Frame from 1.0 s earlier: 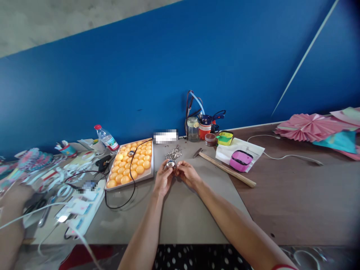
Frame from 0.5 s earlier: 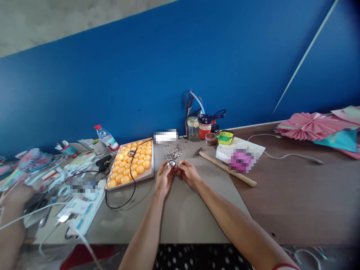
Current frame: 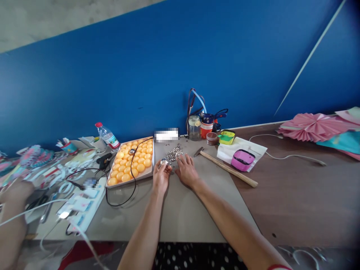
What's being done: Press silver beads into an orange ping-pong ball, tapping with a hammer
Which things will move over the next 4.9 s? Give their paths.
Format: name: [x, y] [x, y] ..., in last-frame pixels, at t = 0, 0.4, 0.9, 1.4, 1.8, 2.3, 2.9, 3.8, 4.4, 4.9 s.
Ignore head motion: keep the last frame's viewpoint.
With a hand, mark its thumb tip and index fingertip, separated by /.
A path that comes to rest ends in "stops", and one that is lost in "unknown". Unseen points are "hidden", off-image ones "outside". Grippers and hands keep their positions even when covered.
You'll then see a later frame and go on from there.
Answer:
silver bead-studded ball: [164, 162] [164, 164] [165, 163] [167, 163] [170, 163] [171, 163] stops
left hand: [166, 163]/[162, 161] [166, 163]/[163, 161] [167, 164]/[164, 162] [168, 165]/[165, 161] [171, 165]/[168, 160] [172, 166]/[169, 160] [174, 167]/[172, 159] [176, 167]/[173, 160] [177, 168]/[173, 160] [173, 165]/[170, 159]
right hand: [176, 169]/[176, 158] [176, 170]/[175, 165] [183, 168]/[180, 169] [185, 165]/[182, 165] [179, 162]/[180, 163] [176, 165]/[177, 165] [176, 165]/[178, 166] [177, 165]/[180, 165] [177, 165]/[180, 165] [185, 158]/[187, 160]

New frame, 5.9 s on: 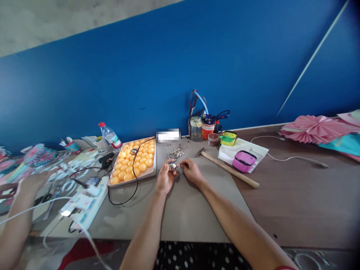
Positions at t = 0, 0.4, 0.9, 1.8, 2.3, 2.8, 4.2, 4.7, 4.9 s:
left hand: [168, 163]/[173, 160] [168, 162]/[172, 160] [172, 164]/[169, 161] [175, 168]/[173, 158] [177, 167]/[171, 159] [176, 169]/[171, 160] [173, 167]/[168, 161] [176, 169]/[172, 161] [177, 171]/[174, 162]
right hand: [182, 166]/[181, 167] [181, 166]/[180, 168] [181, 166]/[180, 168] [181, 167]/[179, 168] [181, 166]/[178, 163] [181, 166]/[177, 166] [184, 169]/[181, 170] [182, 163]/[179, 163] [183, 161]/[179, 160]

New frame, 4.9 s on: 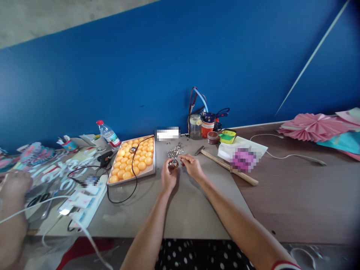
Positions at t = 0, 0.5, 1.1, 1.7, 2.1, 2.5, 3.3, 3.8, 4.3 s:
left hand: [177, 169]/[173, 160] [178, 170]/[176, 161] [179, 171]/[178, 162] [179, 172]/[180, 162] [179, 173]/[181, 163] [179, 169]/[176, 159] [175, 165]/[172, 159] [175, 164]/[169, 157] [176, 165]/[172, 159]
right hand: [182, 160]/[178, 158] [181, 161]/[179, 160] [180, 164]/[180, 165] [180, 165]/[181, 165] [180, 165]/[182, 165] [183, 156]/[184, 159] [189, 152]/[186, 158] [182, 159]/[182, 160] [176, 164]/[175, 160]

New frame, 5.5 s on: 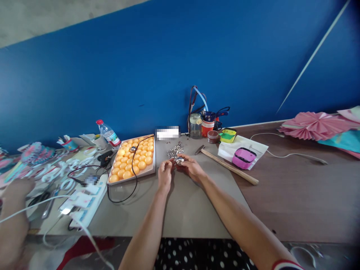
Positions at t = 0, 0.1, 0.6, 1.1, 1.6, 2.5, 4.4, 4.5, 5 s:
left hand: [171, 162]/[172, 164] [170, 162]/[170, 164] [170, 163]/[171, 162] [174, 163]/[174, 158] [176, 164]/[176, 159] [167, 160]/[174, 158] [177, 164]/[177, 158] [176, 163]/[176, 158] [180, 165]/[174, 156]
right hand: [180, 164]/[178, 156] [181, 164]/[178, 155] [180, 165]/[177, 157] [181, 163]/[178, 155] [178, 166]/[175, 158] [176, 166]/[172, 159] [179, 160]/[177, 158] [183, 156]/[178, 156] [184, 155]/[174, 156]

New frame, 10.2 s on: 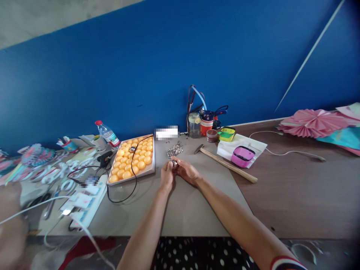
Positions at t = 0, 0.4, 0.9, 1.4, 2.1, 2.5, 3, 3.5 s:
silver bead-studded ball: [174, 164] [175, 160] [169, 165] [170, 167] [171, 167] [168, 167] stops
left hand: [172, 161]/[175, 163] [167, 160]/[171, 157] [165, 161]/[169, 160] [165, 159]/[173, 162] [169, 159]/[175, 161] [166, 160]/[169, 163] [161, 159]/[168, 163] [162, 158]/[168, 162]
right hand: [178, 161]/[172, 158] [179, 160]/[175, 154] [183, 157]/[183, 150] [180, 162]/[177, 156] [172, 170]/[170, 164] [187, 155]/[186, 151] [188, 156]/[187, 152] [200, 159]/[198, 153]

